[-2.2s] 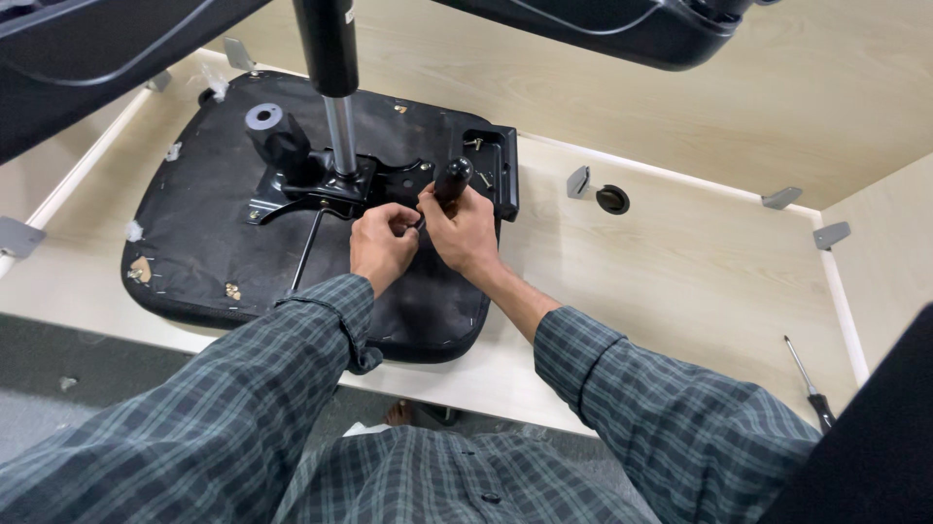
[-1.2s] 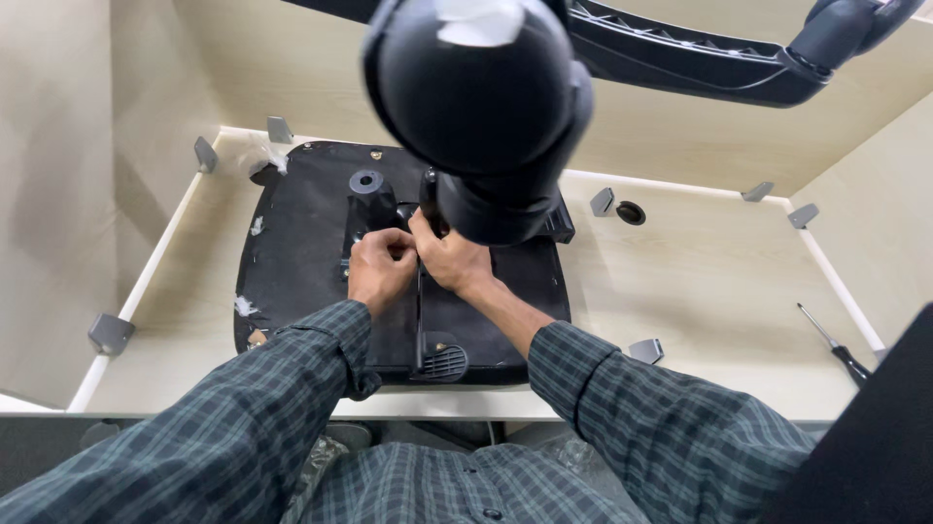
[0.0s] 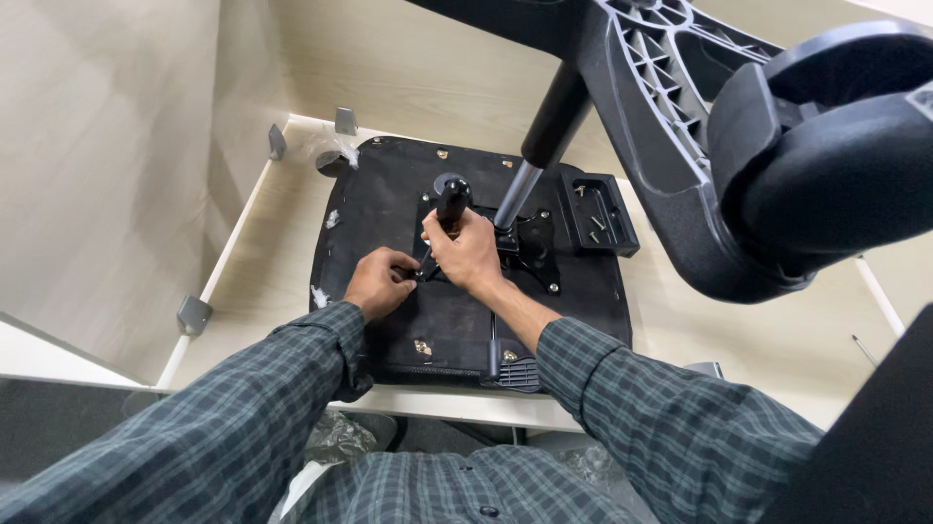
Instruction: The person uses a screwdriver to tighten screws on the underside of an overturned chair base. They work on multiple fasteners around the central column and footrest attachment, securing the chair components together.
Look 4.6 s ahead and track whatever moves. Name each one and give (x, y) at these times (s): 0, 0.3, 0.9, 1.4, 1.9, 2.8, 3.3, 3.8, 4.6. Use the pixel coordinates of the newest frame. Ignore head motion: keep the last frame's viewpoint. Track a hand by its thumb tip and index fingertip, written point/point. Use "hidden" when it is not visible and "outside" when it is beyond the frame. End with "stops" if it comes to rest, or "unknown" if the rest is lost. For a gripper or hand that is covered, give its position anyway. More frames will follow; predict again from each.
black-handled screwdriver: (449, 213) (453, 213) (451, 216) (456, 218) (444, 211) (434, 215) (431, 223) (436, 249) (438, 256)
right hand: (425, 217)/(429, 227) (429, 215)/(431, 226) (429, 221)/(433, 232) (432, 229)/(435, 237) (424, 235)/(428, 237) (409, 238)/(412, 225) (417, 236)/(428, 254) (437, 274)/(443, 278) (430, 282)/(444, 287)

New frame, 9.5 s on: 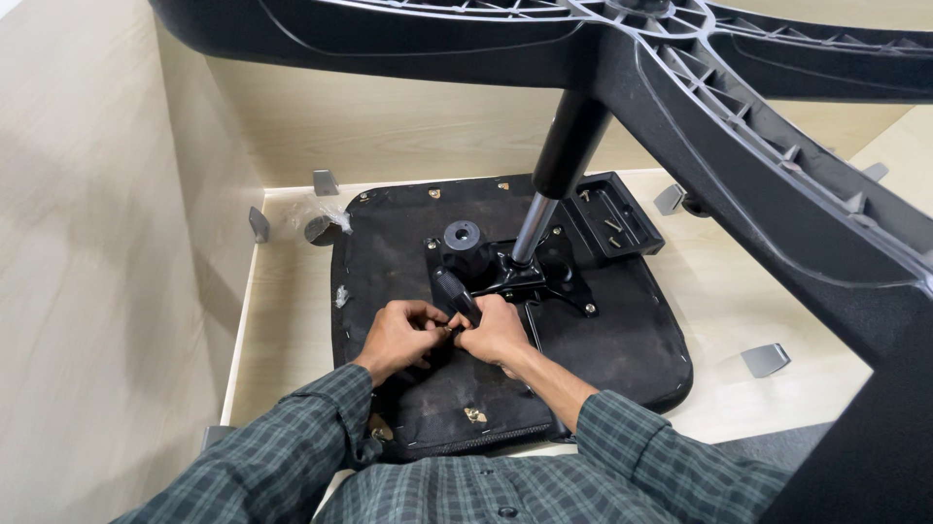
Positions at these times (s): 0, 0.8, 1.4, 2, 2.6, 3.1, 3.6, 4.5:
black-handled screwdriver: (461, 298) (458, 262) (467, 265) (463, 256) (447, 257) (454, 254) (445, 262) (449, 252)
right hand: (458, 339)/(460, 330) (428, 274)/(462, 294) (430, 272)/(455, 291) (436, 262)/(460, 283) (435, 283)/(440, 258) (429, 282)/(444, 266) (426, 289)/(453, 282) (433, 281)/(436, 267)

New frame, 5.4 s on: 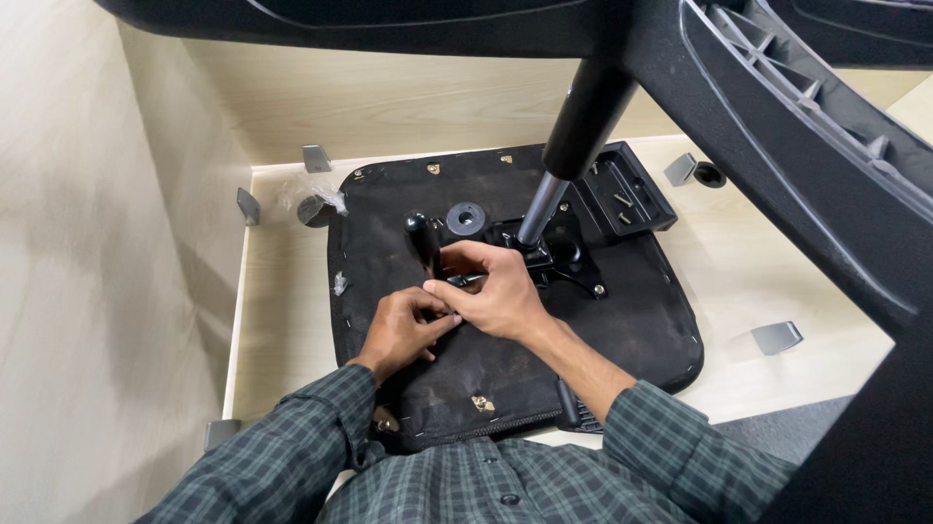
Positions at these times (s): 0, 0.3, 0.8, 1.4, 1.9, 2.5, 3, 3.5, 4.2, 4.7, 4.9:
black-handled screwdriver: (429, 250) (463, 214) (454, 289) (455, 289) (453, 289) (456, 264) (464, 242) (475, 238) (459, 246) (470, 251) (451, 248)
right hand: (431, 286)/(436, 257) (461, 246)/(452, 240) (462, 318)/(472, 319) (466, 317)/(470, 321) (466, 320)/(471, 321) (449, 287)/(469, 298) (441, 258)/(450, 246) (449, 253)/(456, 239) (438, 268)/(455, 258) (441, 279)/(458, 275) (444, 280)/(440, 261)

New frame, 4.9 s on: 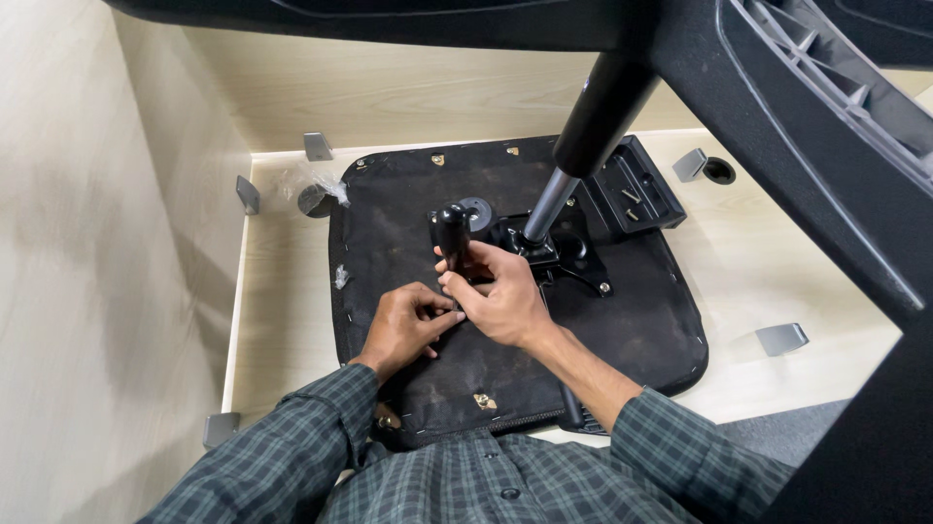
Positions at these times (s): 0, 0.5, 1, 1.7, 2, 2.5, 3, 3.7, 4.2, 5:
black-handled screwdriver: (453, 242) (466, 240) (459, 267) (455, 291) stops
right hand: (446, 275)/(442, 255) (442, 267)/(450, 259) (462, 295)/(481, 304) (466, 319)/(471, 317) (470, 323)/(476, 321) stops

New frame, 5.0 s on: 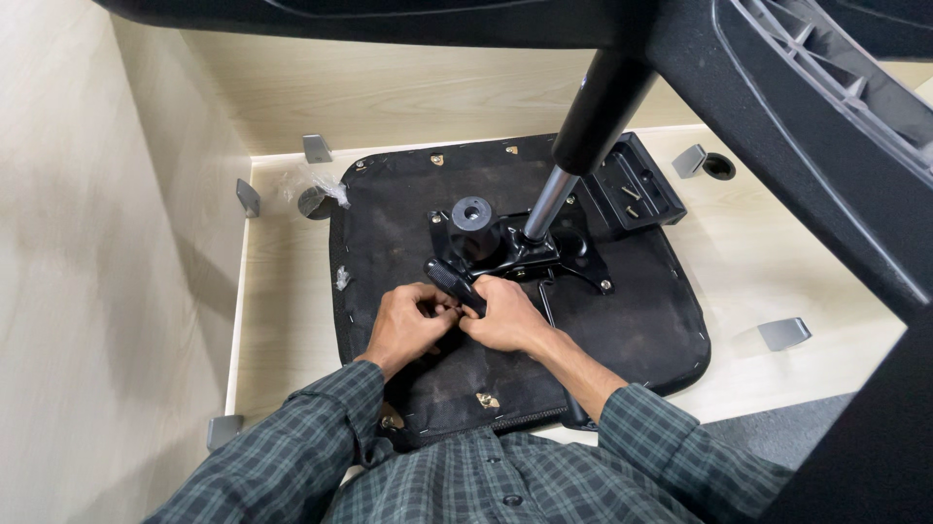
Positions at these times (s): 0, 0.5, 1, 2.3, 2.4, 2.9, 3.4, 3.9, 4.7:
black-handled screwdriver: (458, 287) (459, 287) (457, 287) (463, 219) (465, 220) (473, 229) (466, 235) (457, 246) (450, 238)
right hand: (468, 322)/(482, 320) (467, 323)/(481, 318) (465, 324)/(483, 319) (436, 241)/(447, 244) (443, 242)/(453, 243) (448, 250)/(455, 254) (443, 257)/(448, 252) (434, 272)/(452, 271) (438, 271)/(440, 249)

